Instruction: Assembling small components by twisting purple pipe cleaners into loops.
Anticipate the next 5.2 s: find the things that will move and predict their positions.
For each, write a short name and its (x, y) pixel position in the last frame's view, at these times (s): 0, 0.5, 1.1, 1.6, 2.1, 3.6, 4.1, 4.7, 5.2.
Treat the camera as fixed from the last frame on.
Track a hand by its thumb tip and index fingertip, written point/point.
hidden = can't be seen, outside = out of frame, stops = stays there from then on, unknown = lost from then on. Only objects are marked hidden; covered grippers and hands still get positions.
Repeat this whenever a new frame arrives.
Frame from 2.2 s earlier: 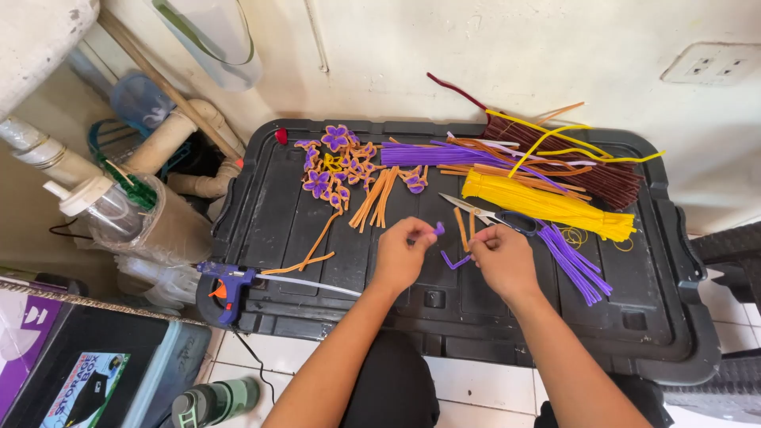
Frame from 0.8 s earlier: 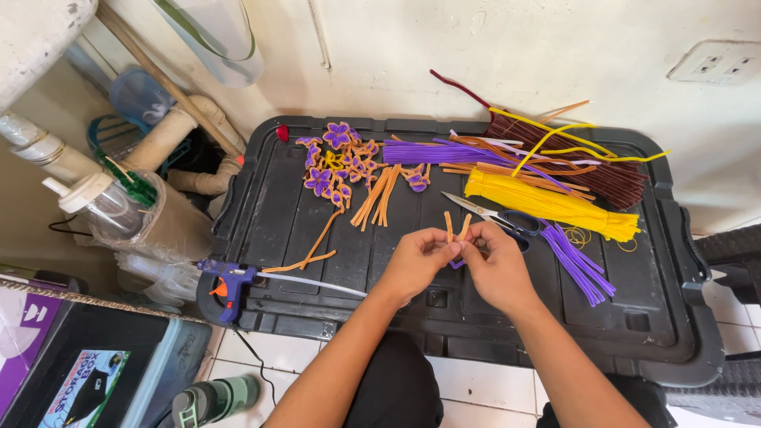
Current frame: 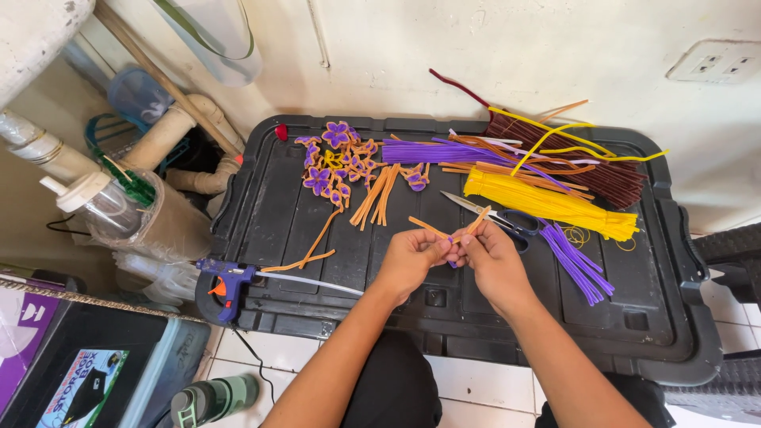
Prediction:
short orange pipe cleaner: (452, 238) (433, 234) (455, 245) (448, 241) (449, 240) (451, 240) (452, 246) (448, 246) (455, 241)
short purple pipe cleaner: (449, 239) (433, 242) (439, 247) (445, 252) (447, 242) (450, 239) (437, 244) (436, 244) (454, 251)
short purple pipe cleaner: (453, 265) (454, 265) (450, 234) (448, 247) (449, 239) (452, 237) (454, 242) (447, 245) (462, 239)
left hand: (454, 241)/(455, 244) (432, 233)/(433, 236) (450, 246)/(449, 245) (444, 240)/(444, 244) (445, 234)/(443, 239) (445, 242)/(442, 240) (448, 245)/(444, 244) (443, 242)/(440, 244) (448, 235)/(448, 238)
right hand: (465, 237)/(453, 239) (471, 266)/(465, 257) (466, 238)/(462, 244) (456, 245)/(452, 251) (442, 247)/(441, 253) (458, 233)/(444, 247) (450, 242)/(443, 246) (439, 248)/(441, 236) (458, 239)/(449, 258)

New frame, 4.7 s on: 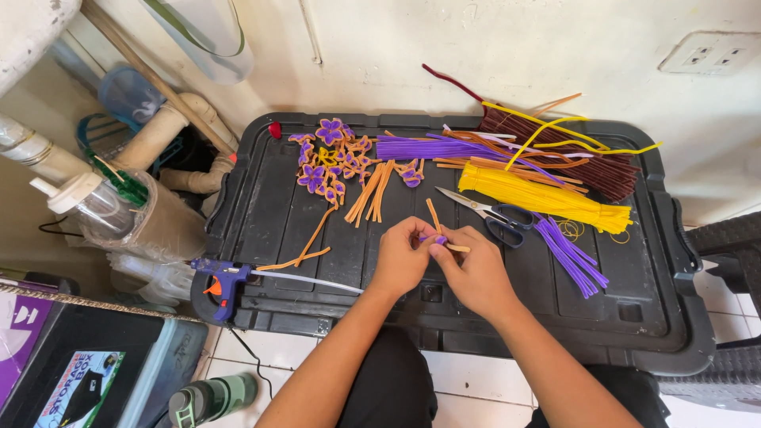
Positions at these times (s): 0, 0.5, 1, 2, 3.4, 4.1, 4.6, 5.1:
short orange pipe cleaner: (442, 241) (450, 236) (450, 232) (449, 235) (411, 249) stops
short purple pipe cleaner: (430, 239) (449, 246) (444, 243) (441, 247) hidden hidden hidden hidden
short purple pipe cleaner: (441, 240) (457, 234) (449, 232) (447, 240) hidden hidden hidden hidden
left hand: (438, 238)/(435, 239) (442, 230)/(443, 233) (444, 232)/(445, 234) (441, 235)/(446, 231) (407, 249)/(413, 265) (406, 250)/(413, 264) stops
right hand: (433, 243)/(436, 231) (452, 234)/(444, 253) (450, 236)/(440, 254) (448, 243)/(446, 272) (539, 236)/(543, 234) (445, 267)/(440, 263) (442, 193)/(442, 180) (441, 182)/(422, 166)

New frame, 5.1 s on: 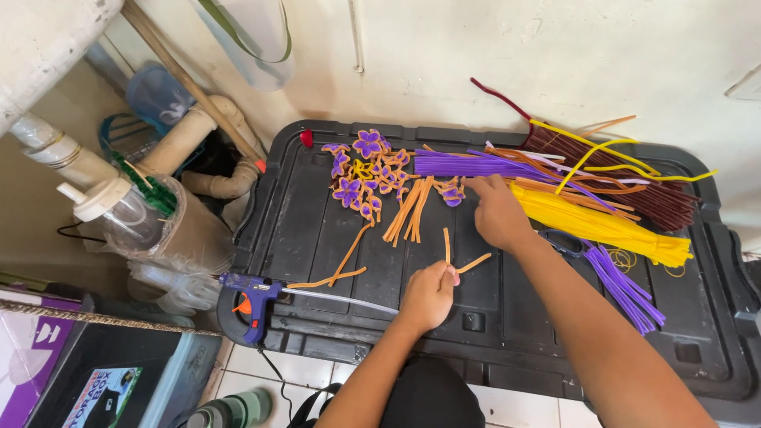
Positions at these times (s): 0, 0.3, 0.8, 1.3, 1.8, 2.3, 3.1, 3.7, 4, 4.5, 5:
short orange pipe cleaner: (452, 269) (452, 269) (451, 268) (451, 269) (451, 268) (455, 263) (529, 292) (532, 274) (538, 266) (537, 278) (559, 273)
purple and orange pipe cleaner flower: (451, 193) (451, 193) (450, 196) (447, 200) (403, 183) hidden hidden hidden hidden hidden hidden
left hand: (449, 269)/(455, 284) (449, 269)/(454, 283) (448, 268)/(453, 284) (448, 269)/(454, 284) (447, 268)/(452, 283) (453, 265)/(458, 282) (511, 311)/(502, 333) (512, 286)/(512, 316) (521, 286)/(521, 309) (517, 278)/(521, 305) (542, 290)/(540, 318)
right hand: (484, 204)/(464, 185) (487, 200)/(469, 193) (456, 211)/(452, 163) (448, 215)/(437, 198) (409, 191)/(411, 155) (525, 285)/(512, 277) (520, 302)/(500, 296) (520, 276)/(515, 312) (531, 265)/(504, 274) (532, 285)/(522, 304) (552, 274)/(552, 311)

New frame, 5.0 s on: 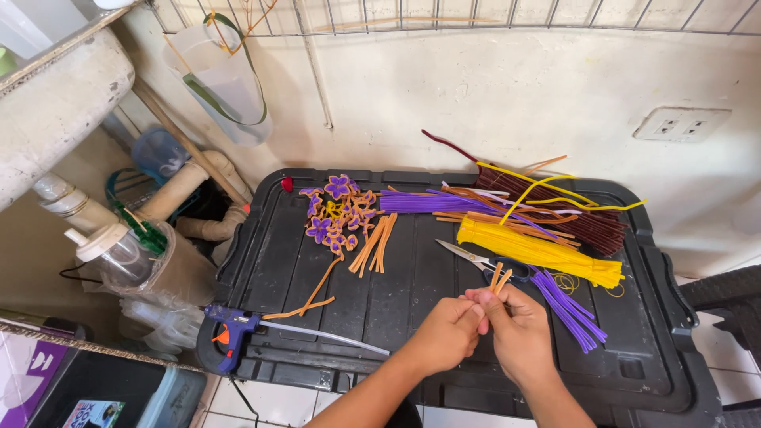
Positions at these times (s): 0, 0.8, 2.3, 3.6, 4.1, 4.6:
short orange pipe cleaner: (492, 290) (501, 291) (465, 316) (470, 298) (467, 317) (471, 319)
left hand: (482, 306)/(479, 332) (484, 308)/(490, 333) (450, 325)/(443, 335) (465, 301)/(466, 323) (464, 318)/(452, 340) (466, 329)/(452, 353)
right hand: (485, 291)/(486, 323) (498, 287)/(482, 296) (469, 326)/(456, 316) (476, 306)/(468, 299) (480, 321)/(467, 313) (473, 328)/(476, 341)

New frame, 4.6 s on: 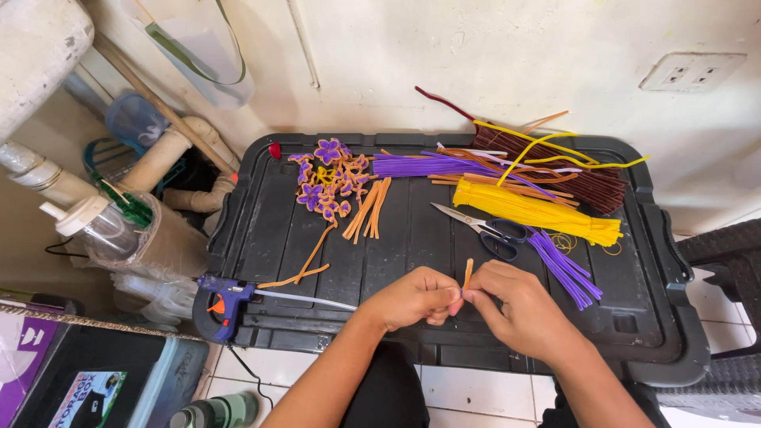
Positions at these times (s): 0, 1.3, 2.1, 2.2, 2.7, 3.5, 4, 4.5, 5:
short orange pipe cleaner: (466, 283) (463, 261) (466, 270) (467, 246) (460, 233) (459, 230) (467, 237) (455, 226) (460, 229)
short purple pipe cleaner: hidden (459, 278) (460, 294) (461, 276) (457, 262) (456, 262) (463, 273) (458, 263) (463, 262)
short purple pipe cleaner: hidden (464, 278) (465, 294) (466, 276) (463, 263) (461, 257) (469, 255) (464, 243) (469, 247)
left hand: (461, 293)/(446, 316) (444, 258)/(446, 255) (462, 283)/(464, 283) (461, 264)/(461, 266) (452, 250)/(457, 250) (446, 248)/(453, 253) (454, 258)/(458, 264) (447, 248)/(453, 255) (450, 251)/(456, 257)
right hand: (468, 292)/(471, 304) (485, 262)/(477, 253) (470, 261)/(474, 238) (481, 248)/(480, 234) (471, 263)/(465, 260) (469, 262)/(461, 262) (483, 252)/(475, 257) (471, 259)/(461, 263) (478, 260)/(467, 263)

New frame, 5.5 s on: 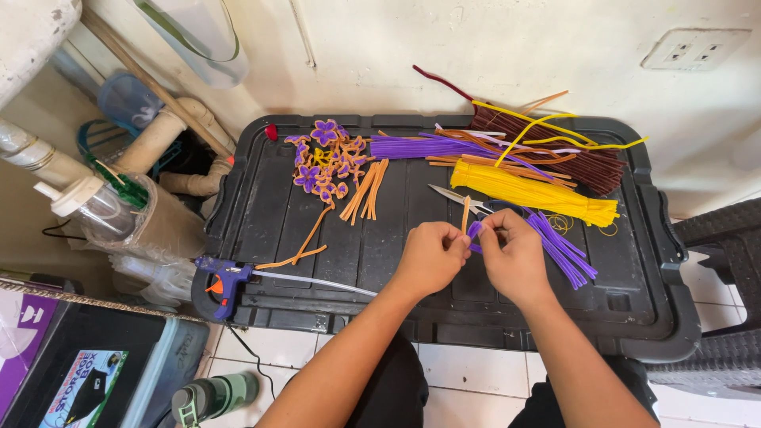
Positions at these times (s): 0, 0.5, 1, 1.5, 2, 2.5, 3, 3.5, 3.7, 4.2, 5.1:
short orange pipe cleaner: (465, 216) (460, 210) (453, 208) (416, 209) stops
short purple pipe cleaner: (474, 245) (471, 240) (463, 228) (422, 231) (427, 236) (427, 237) (428, 237) (426, 237) (427, 239) stops
short purple pipe cleaner: (473, 231) (472, 226) (467, 224) (425, 230) (431, 231) (431, 235) (431, 232) (430, 231) (429, 231) (429, 232) (429, 241)
left hand: (463, 239)/(467, 248) (458, 231)/(462, 241) (453, 232)/(458, 241) (412, 228)/(416, 228) (422, 256)/(421, 224) (426, 261)/(422, 225) stops
right hand: (485, 229)/(478, 230) (482, 230)/(477, 233) (479, 229)/(473, 234) (433, 230)/(424, 219) (434, 234)/(429, 214) (431, 245)/(429, 226) (432, 249)/(431, 245) (434, 252)/(427, 248) (437, 248)/(431, 239) (440, 243)/(430, 239) (423, 251)/(426, 231)

